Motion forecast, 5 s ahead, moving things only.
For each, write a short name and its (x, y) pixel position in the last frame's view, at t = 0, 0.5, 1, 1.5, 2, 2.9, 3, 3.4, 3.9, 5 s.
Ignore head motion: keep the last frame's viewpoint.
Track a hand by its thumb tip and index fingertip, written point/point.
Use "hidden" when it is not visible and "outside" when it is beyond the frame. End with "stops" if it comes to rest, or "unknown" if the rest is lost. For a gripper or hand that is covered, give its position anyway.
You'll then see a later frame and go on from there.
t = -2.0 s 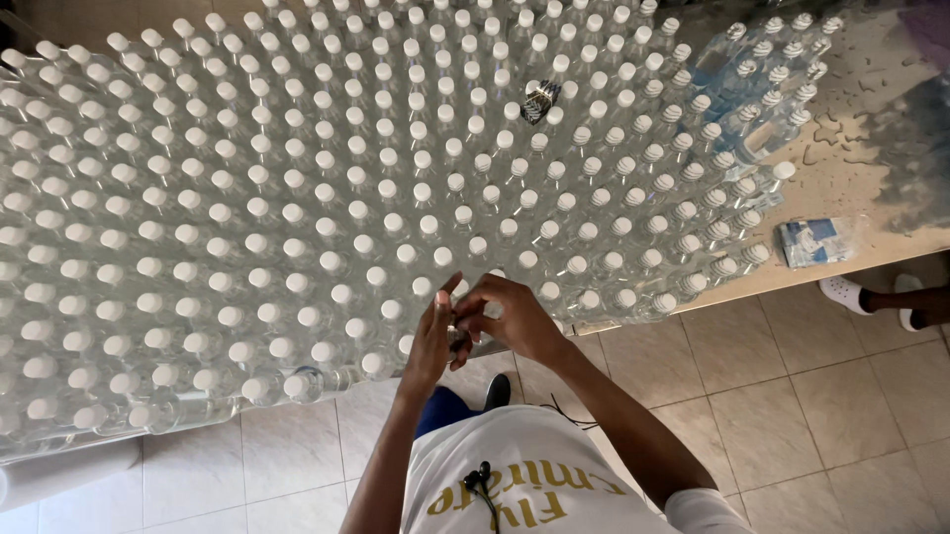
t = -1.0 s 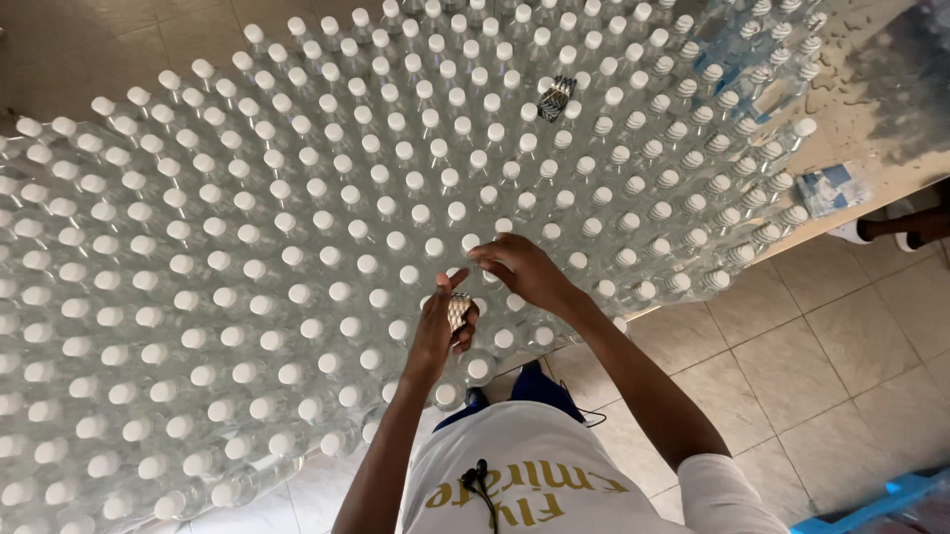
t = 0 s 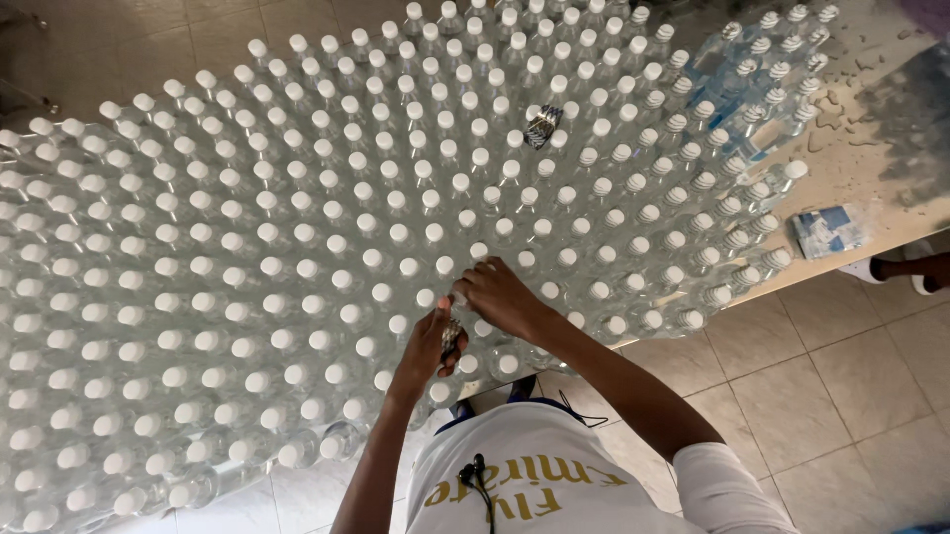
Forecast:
bundle of striped plastic cap seals: (450, 335) (445, 334) (442, 317) (454, 312) (467, 310) (430, 298) (435, 301) (434, 297) (431, 291) (425, 263)
left hand: (443, 300)/(465, 306) (445, 295)/(458, 291) (431, 273)/(455, 274) (437, 269)/(479, 294) (452, 266)/(485, 301) (408, 265)/(437, 266) (414, 267)/(438, 266) (414, 260)/(442, 267) (397, 251)/(437, 242) (404, 229)/(433, 235)
right hand: (467, 307)/(462, 292) (474, 296)/(452, 286) (461, 298)/(449, 281) (455, 311)/(449, 290) (469, 296)/(462, 275) (440, 260)/(434, 258) (445, 262)/(439, 259) (450, 273)/(437, 263) (426, 281)/(417, 261) (435, 230)/(425, 220)

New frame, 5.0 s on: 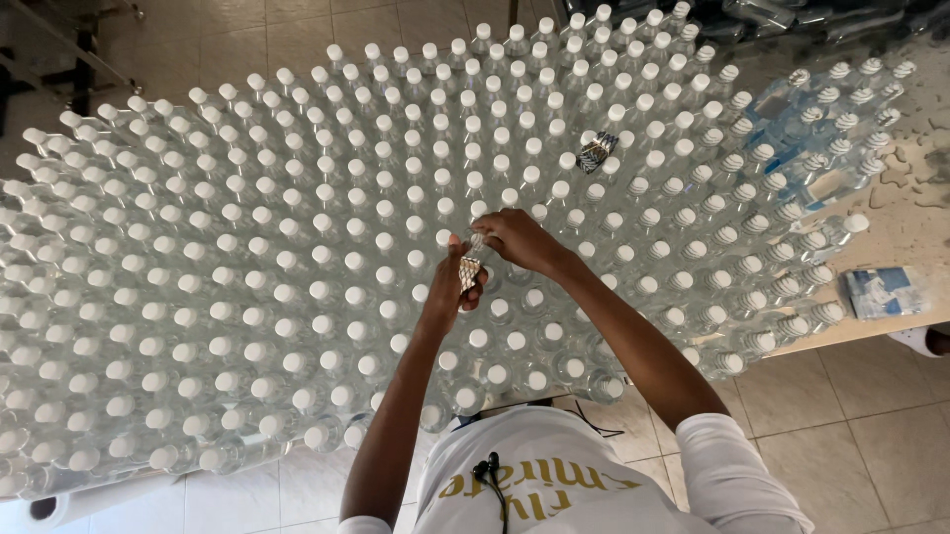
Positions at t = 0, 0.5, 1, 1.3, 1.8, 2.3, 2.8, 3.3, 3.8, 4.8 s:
bundle of striped plastic cap seals: (469, 271) (462, 269) (445, 300) (445, 324) (418, 271) (431, 271) (434, 274) (427, 277) (402, 301) (455, 355)
left hand: (455, 237)/(480, 246) (456, 230)/(478, 251) (419, 261)/(458, 268) (427, 280)/(466, 283) (397, 237)/(423, 242) (418, 233)/(441, 245) (433, 232)/(447, 245) (434, 245)/(441, 250) (400, 268)/(411, 266) (444, 311)/(473, 349)
right hand: (483, 242)/(474, 230) (480, 254)/(477, 238) (444, 305)/(439, 279) (445, 313)/(439, 297) (432, 228)/(421, 224) (435, 229)/(429, 226) (442, 234)/(438, 229) (454, 244)/(421, 214) (453, 250)/(444, 238) (453, 354)/(452, 338)

